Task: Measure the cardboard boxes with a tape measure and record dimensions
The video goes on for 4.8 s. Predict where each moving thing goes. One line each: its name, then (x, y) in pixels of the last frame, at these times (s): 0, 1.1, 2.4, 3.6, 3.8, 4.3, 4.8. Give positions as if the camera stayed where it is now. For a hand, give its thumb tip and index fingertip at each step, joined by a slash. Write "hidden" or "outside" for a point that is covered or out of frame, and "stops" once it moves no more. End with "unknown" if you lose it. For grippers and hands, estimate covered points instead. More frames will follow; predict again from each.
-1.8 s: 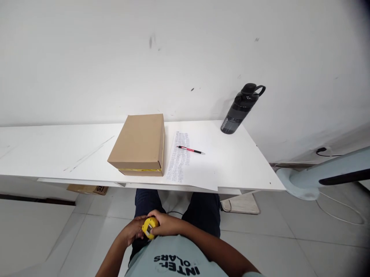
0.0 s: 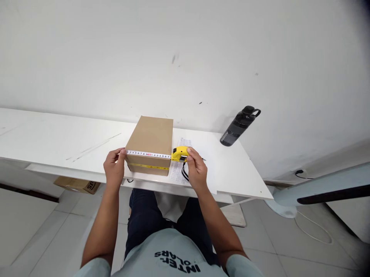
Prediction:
brown cardboard box with yellow tape: (151, 145) (151, 145) hidden (144, 152) stops
yellow tape measure: (181, 154) (193, 196) (187, 186) (171, 181) (168, 185) (202, 174) (193, 159)
left hand: (123, 151)/(123, 150) (175, 193)/(177, 178) unknown
right hand: (188, 158)/(185, 151) (199, 185)/(191, 183) (196, 178)/(190, 175) (173, 188)/(175, 173) (171, 191)/(171, 175) (196, 183)/(212, 170) (190, 165)/(200, 155)

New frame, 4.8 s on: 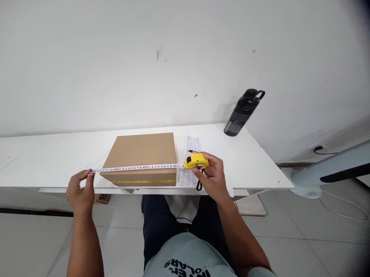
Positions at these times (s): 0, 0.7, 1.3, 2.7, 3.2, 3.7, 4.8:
yellow tape measure: (197, 162) (188, 161) (191, 161) (174, 205) (174, 235) (156, 242) (182, 138)
left hand: (92, 173)/(92, 172) (101, 171)/(101, 169) (102, 168)/(103, 176) unknown
right hand: (194, 170)/(203, 157) (186, 171)/(193, 156) (189, 170)/(196, 157) (177, 213)/(175, 179) (183, 250)/(169, 190) (165, 267)/(156, 195) (184, 141)/(185, 129)

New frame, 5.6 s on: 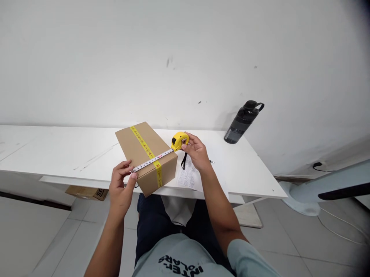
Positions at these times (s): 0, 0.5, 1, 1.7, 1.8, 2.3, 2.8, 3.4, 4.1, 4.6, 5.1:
yellow tape measure: (180, 141) (187, 196) (189, 196) (193, 184) stops
red and black pen: (203, 155) (203, 155) (203, 155) (219, 167) (215, 168) (216, 165) stops
left hand: (135, 173)/(134, 168) (172, 210)/(170, 202) (188, 188)/(190, 192) (198, 184)/(196, 181) stops
right hand: (182, 144)/(184, 132) (189, 209)/(191, 187) (194, 200)/(193, 195) (204, 158)/(200, 163) (201, 160)/(199, 164) (201, 162)/(207, 170) (202, 163)/(207, 171) (203, 162)/(208, 170) (203, 162)/(207, 170) (204, 162)/(209, 170) (204, 162)/(210, 170)

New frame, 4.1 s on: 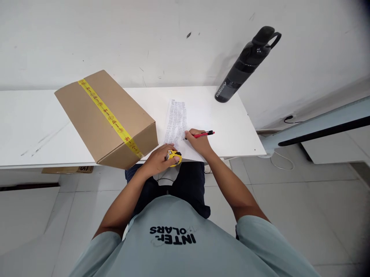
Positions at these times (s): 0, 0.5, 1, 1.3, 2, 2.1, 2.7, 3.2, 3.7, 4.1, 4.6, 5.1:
yellow tape measure: (174, 158) (174, 159) (173, 159) (173, 158) (167, 173) (167, 183) (163, 179) (150, 185) (175, 95) (149, 106) (152, 107) (164, 145)
red and black pen: (201, 135) (200, 134) (200, 134) (200, 135) (183, 135) (177, 136) (168, 137) stops
left hand: (179, 158)/(178, 153) (179, 158)/(177, 153) (178, 158)/(177, 153) (178, 159)/(177, 153) (167, 177)/(168, 167) (163, 190)/(167, 175) (158, 201)/(151, 177) (145, 203)/(138, 196) (61, 182)/(46, 180) (91, 178)/(81, 160) (99, 168)/(89, 155) (112, 190)/(108, 198)
right hand: (185, 131)/(189, 140) (186, 131)/(192, 139) (186, 131)/(193, 139) (185, 132)/(192, 140) (186, 130)/(182, 124) (183, 132)/(179, 124) (167, 181)/(159, 175) (150, 192)/(146, 175) (180, 103)/(184, 91) (151, 110)/(154, 92) (152, 111)/(154, 95) (158, 155)/(166, 122)

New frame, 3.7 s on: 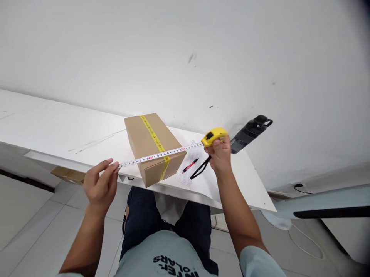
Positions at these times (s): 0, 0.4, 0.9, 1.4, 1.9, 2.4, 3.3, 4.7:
brown cardboard box with yellow tape: (154, 148) (154, 148) (154, 148) (154, 148) (152, 139) (138, 142) (146, 148) (148, 146)
yellow tape measure: (214, 137) (192, 139) (193, 140) (200, 165) (206, 190) (204, 194) (199, 195) (208, 176)
left hand: (117, 172)/(118, 165) (139, 175)/(143, 159) (144, 170)/(147, 158) (154, 188)/(159, 188) (185, 165)/(180, 148) (159, 154)/(160, 140) (111, 140)/(120, 142) (100, 154)/(99, 150)
right hand: (215, 142)/(215, 136) (191, 142)/(191, 131) (190, 143)/(191, 133) (196, 169)/(201, 152) (206, 192)/(207, 191) (205, 194)/(204, 195) (206, 199)/(194, 197) (205, 177)/(205, 175)

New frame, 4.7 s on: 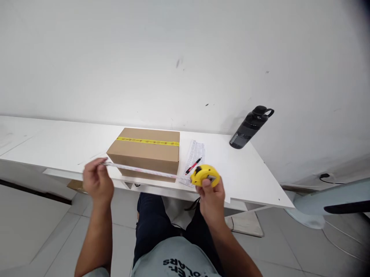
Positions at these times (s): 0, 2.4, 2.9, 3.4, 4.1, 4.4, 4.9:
brown cardboard box with yellow tape: (146, 153) (149, 156) (151, 164) (162, 168) stops
yellow tape measure: (205, 176) (188, 197) (168, 236) (180, 218) (217, 167) (202, 159) (199, 159)
left hand: (101, 165)/(100, 162) (120, 178)/(112, 169) (114, 146)/(114, 140) (117, 181)/(118, 164) (105, 184)/(103, 180) (127, 186)/(128, 180) (127, 194)/(135, 179)
right hand: (202, 178)/(205, 175) (191, 193)/(181, 186) (170, 239)/(155, 212) (189, 222)/(174, 197) (217, 172)/(214, 166) (205, 161)/(201, 157) (201, 162)/(199, 158)

